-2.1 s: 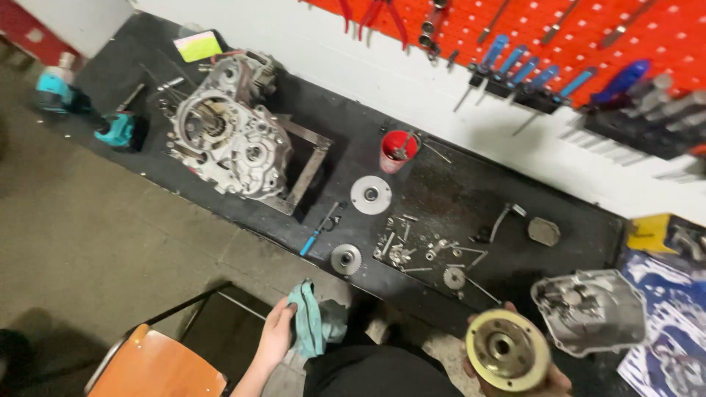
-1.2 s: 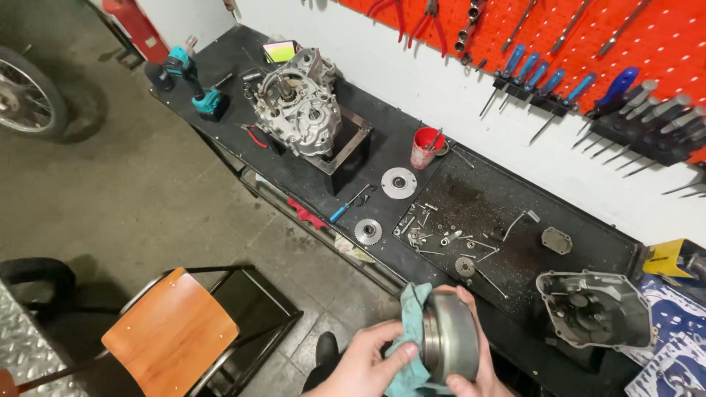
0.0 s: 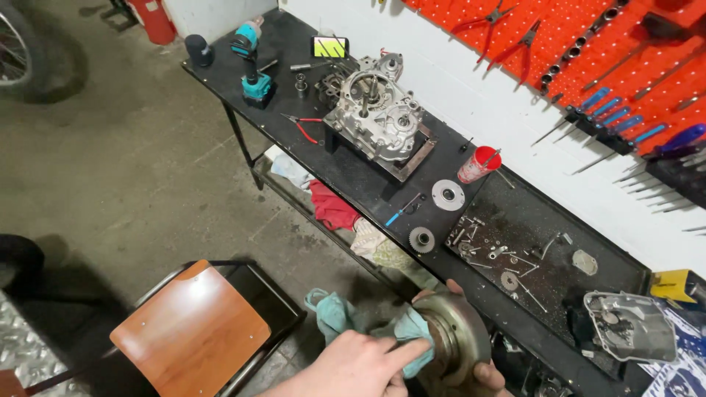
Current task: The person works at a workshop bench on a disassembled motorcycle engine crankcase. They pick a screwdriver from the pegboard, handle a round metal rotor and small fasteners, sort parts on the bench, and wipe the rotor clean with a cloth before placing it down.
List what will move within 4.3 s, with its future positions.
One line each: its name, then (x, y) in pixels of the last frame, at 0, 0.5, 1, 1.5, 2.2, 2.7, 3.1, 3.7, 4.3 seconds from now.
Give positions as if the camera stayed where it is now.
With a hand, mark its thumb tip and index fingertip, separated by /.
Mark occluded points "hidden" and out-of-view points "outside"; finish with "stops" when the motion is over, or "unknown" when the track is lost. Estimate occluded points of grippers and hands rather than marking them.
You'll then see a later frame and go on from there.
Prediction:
teal cleaning cloth: (375, 329) (404, 353) (369, 353) (379, 362) (377, 336) (363, 337) (357, 332) (365, 328) (384, 343)
left hand: (394, 382)/(420, 344) (388, 375)/(419, 346) (394, 361)/(419, 342) (369, 356)/(382, 336) (356, 352)/(357, 327) (393, 385)/(419, 349) (396, 379)/(411, 349) (395, 376)/(429, 342) (399, 385)/(418, 348)
right hand: (482, 357)/(450, 282) (452, 381)/(448, 287) (441, 373)/(446, 297) (513, 350)/(463, 279) (490, 363)/(450, 283) (469, 329)/(439, 283) (467, 388)/(426, 291) (504, 361)/(454, 274) (483, 363)/(452, 276)

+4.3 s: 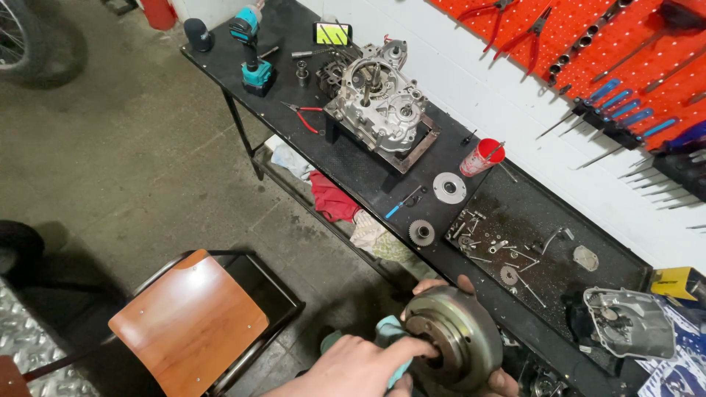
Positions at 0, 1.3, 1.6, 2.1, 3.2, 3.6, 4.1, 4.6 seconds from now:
round metal flywheel rotor: (453, 339) (450, 321) (456, 306) (445, 321) (437, 314) (432, 324) (431, 328) (421, 330)
teal cleaning cloth: (386, 342) (326, 329) (332, 327) (332, 322) (375, 318) (367, 316) stops
left hand: (400, 385)/(420, 348) (325, 317)/(325, 330) (315, 318)/(328, 309) (340, 351)/(351, 329) (391, 357)/(401, 344) (390, 365)/(396, 346) (383, 359)/(377, 349) (394, 352)/(381, 333)
right hand: (487, 367)/(457, 276) (530, 344)/(445, 249) (529, 300)/(435, 239) (508, 348)/(452, 250) (472, 344)/(436, 256) (458, 355)/(433, 268) (436, 352)/(428, 287) (437, 313)/(421, 296)

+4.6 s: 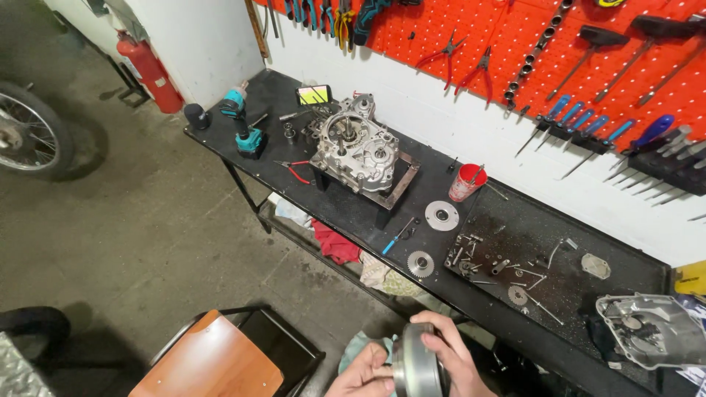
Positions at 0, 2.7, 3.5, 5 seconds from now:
round metal flywheel rotor: (419, 361) (406, 333) (414, 349) (423, 369)
teal cleaning cloth: (362, 353) hidden (371, 371) (358, 372)
right hand: (432, 341)/(416, 325) (404, 374)/(420, 284) (416, 392)/(409, 301) (464, 370)/(413, 325)

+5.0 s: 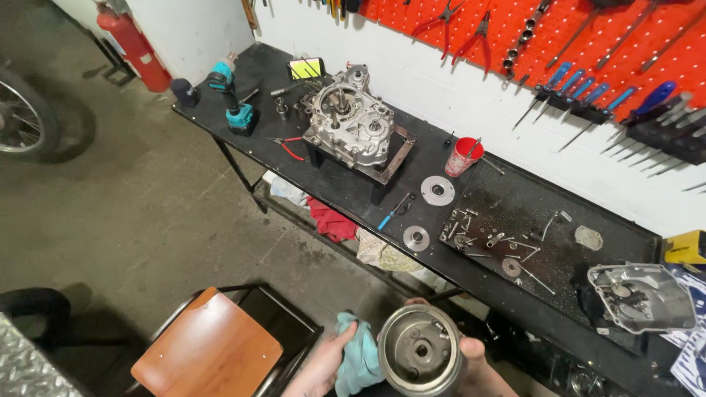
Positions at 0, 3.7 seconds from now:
round metal flywheel rotor: (420, 351) (399, 164)
teal cleaning cloth: (357, 355) (384, 62)
left hand: (347, 320)/(364, 323) (379, 168)/(400, 156)

